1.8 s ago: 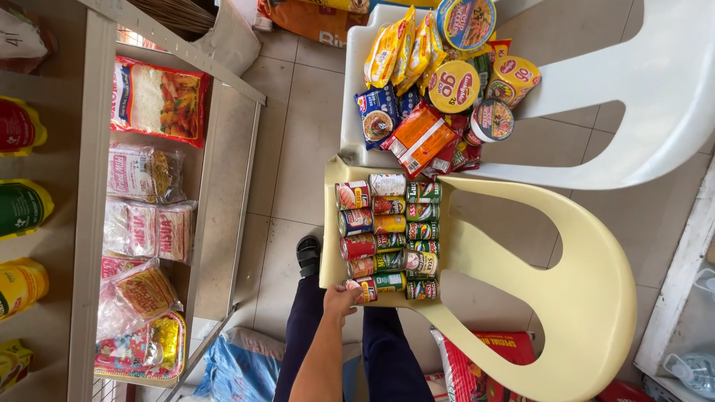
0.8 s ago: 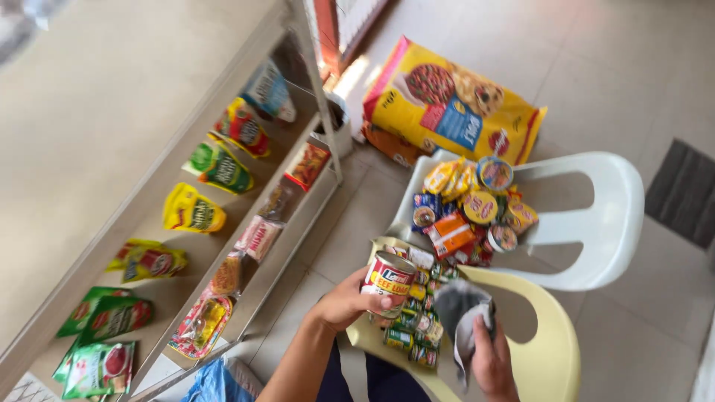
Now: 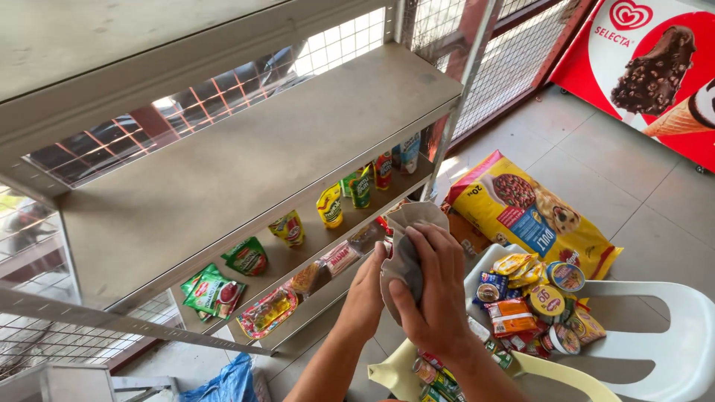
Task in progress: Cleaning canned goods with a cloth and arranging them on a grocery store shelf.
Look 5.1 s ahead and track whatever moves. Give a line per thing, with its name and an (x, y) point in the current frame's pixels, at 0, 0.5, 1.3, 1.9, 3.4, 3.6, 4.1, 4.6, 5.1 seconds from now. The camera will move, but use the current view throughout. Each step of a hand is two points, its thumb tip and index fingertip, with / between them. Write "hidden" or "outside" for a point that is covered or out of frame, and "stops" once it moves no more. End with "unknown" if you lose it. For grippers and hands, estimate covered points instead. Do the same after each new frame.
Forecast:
red beef loaf can: (388, 246) (401, 268) (424, 309) hidden hidden (430, 315) (456, 299) (462, 287) (455, 292)
gray cleaning cloth: (410, 252) (348, 282) (454, 298) (426, 317) (444, 318) (458, 279) (484, 267) (492, 257) (447, 298)
left hand: (377, 248)/(405, 250) (344, 263)/(368, 258) (407, 284)/(434, 287) (395, 293)/(417, 287) (408, 290)/(432, 291) (402, 287)/(429, 294) (446, 265)/(468, 266) (441, 256)/(465, 255) (431, 268)/(447, 264)
right hand: (397, 275)/(418, 230) (336, 302)/(359, 257) (452, 298)/(454, 267) (415, 324)/(426, 280) (423, 321)/(443, 286) (442, 274)/(448, 259) (472, 262)/(481, 240) (476, 249)/(480, 234) (428, 300)/(442, 261)

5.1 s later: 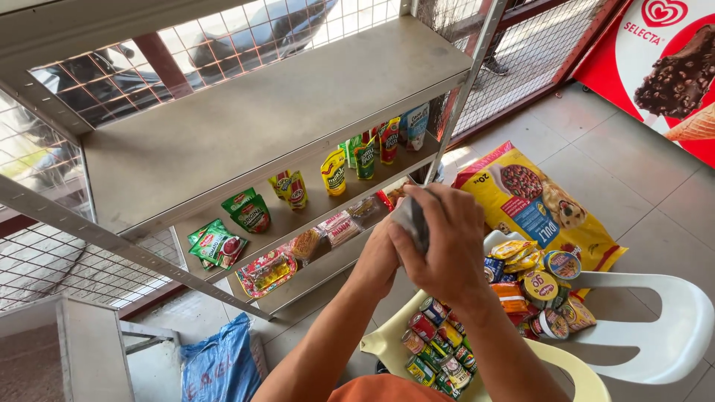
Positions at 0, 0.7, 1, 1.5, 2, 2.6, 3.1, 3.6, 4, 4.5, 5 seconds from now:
red beef loaf can: (428, 235) (417, 238) hidden hidden hidden (344, 244) hidden hidden hidden hidden hidden
gray cleaning cloth: (412, 221) (449, 199) (423, 217) (379, 234) (349, 242) (361, 240) (368, 237) (381, 238) (386, 241) (388, 246) (381, 236)
left hand: (408, 211)/(424, 211) (399, 205)/(427, 222) (401, 208)/(427, 215) (372, 228)/(392, 228) (331, 215)/(366, 214) (326, 212)/(361, 209) (337, 214)/(367, 214) (347, 216)/(377, 219) (357, 218)/(386, 221) (364, 220)/(388, 212) (364, 214)/(385, 209)
right hand: (395, 222)/(411, 187) (432, 185)/(441, 179) (405, 210)/(428, 185) (363, 226)/(383, 202) (340, 270)/(351, 208) (350, 263)/(353, 207) (353, 260)/(372, 199) (364, 253)/(389, 203) (361, 259)/(391, 211) (361, 281)/(391, 209) (358, 264)/(387, 201)

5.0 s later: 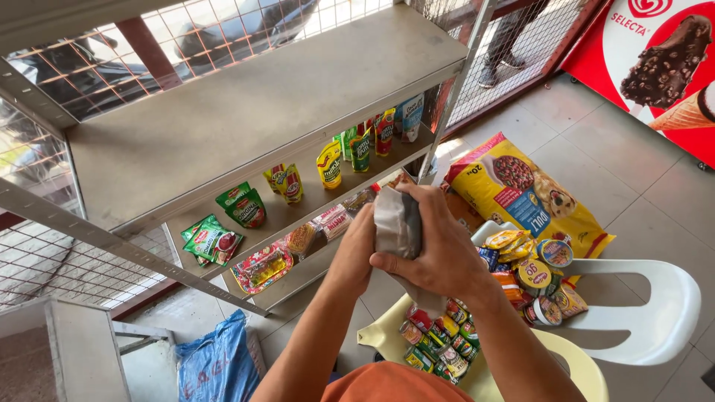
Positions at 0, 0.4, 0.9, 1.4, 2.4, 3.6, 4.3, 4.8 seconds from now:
gray cleaning cloth: (397, 227) (395, 217) (389, 201) (391, 196) (413, 206) (402, 205) (398, 198) (412, 198)
left hand: (374, 205)/(394, 200) (375, 195)/(399, 196) (374, 182)/(395, 179) (368, 176)/(389, 170) (380, 190)/(398, 191) (379, 185)/(400, 186) (373, 180)/(401, 190) (378, 189)/(402, 196)
right hand: (374, 255)/(402, 191) (373, 235)/(405, 177) (366, 224)/(396, 165) (370, 212)/(399, 162) (387, 199)/(413, 176) (382, 196)/(408, 169) (372, 200)/(408, 159) (395, 182)/(418, 169)

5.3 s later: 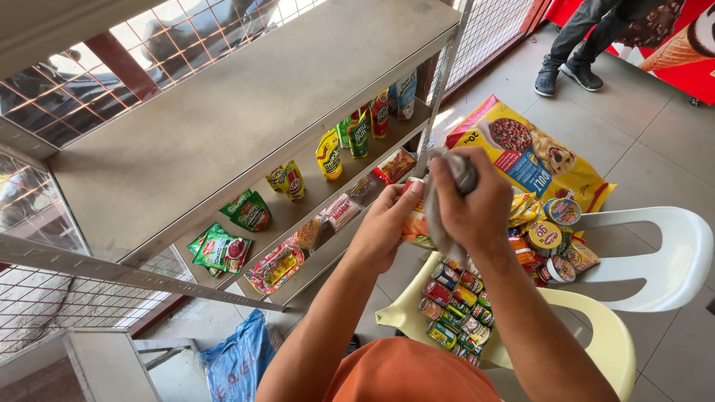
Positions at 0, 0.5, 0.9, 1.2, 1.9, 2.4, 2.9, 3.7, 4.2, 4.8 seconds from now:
red beef loaf can: (418, 216) (431, 219) (430, 231) (436, 233) (451, 236) (434, 234) (419, 229) (385, 211) (402, 219) (390, 205)
gray cleaning cloth: (449, 188) (460, 181) (460, 198) (431, 206) (476, 201) (460, 199) (439, 194) (398, 204) (416, 182) (409, 209)
left hand: (410, 185)/(421, 191) (405, 187)/(429, 192) (409, 192)/(431, 199) (410, 193)/(433, 197) (436, 201)/(439, 209) (418, 200)/(428, 205) (401, 193)/(427, 204) (387, 183)/(417, 195) (380, 181)/(405, 188) (370, 167)/(406, 171)
right hand: (430, 169)/(443, 159) (448, 158)/(451, 157) (442, 175)/(449, 171) (417, 212)/(438, 177) (456, 177)/(464, 171) (443, 187)/(450, 176) (416, 189)/(430, 175) (377, 214)/(406, 173) (404, 186)/(426, 154) (392, 242)/(407, 177)

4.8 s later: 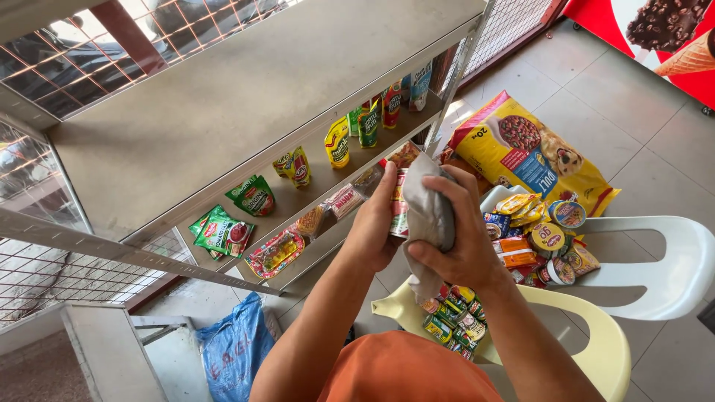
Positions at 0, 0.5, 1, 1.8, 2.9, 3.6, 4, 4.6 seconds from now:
red beef loaf can: (404, 205) (430, 215) (427, 215) (516, 254) outside outside outside outside
gray cleaning cloth: (428, 214) (463, 190) (458, 197) (545, 281) outside outside outside outside
left hand: (386, 165)/(423, 171) (405, 175)/(436, 189) (410, 174)/(434, 187) (536, 304)/(532, 233) outside outside outside outside
right hand: (408, 247)/(429, 180) (451, 179)/(459, 157) (444, 188)/(458, 168) (538, 262)/(553, 235) outside outside outside outside

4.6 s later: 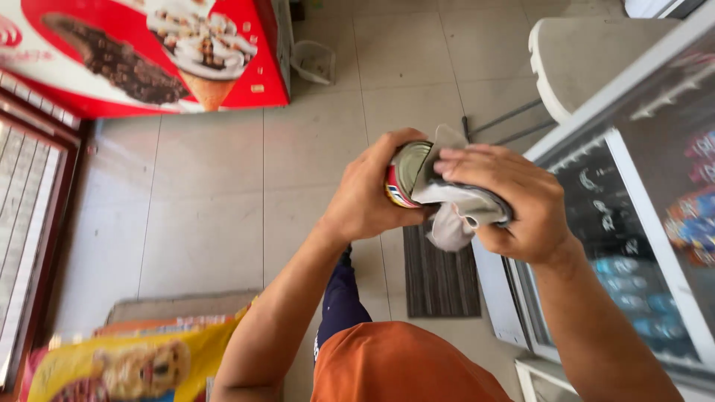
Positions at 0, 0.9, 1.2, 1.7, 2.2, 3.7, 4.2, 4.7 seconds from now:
red beef loaf can: (410, 175) outside outside outside outside outside outside outside
gray cleaning cloth: (458, 203) outside outside outside outside outside outside hidden
left hand: (426, 210)/(422, 137) outside outside outside outside outside outside outside
right hand: (466, 200)/(447, 178) outside outside outside outside outside outside unknown

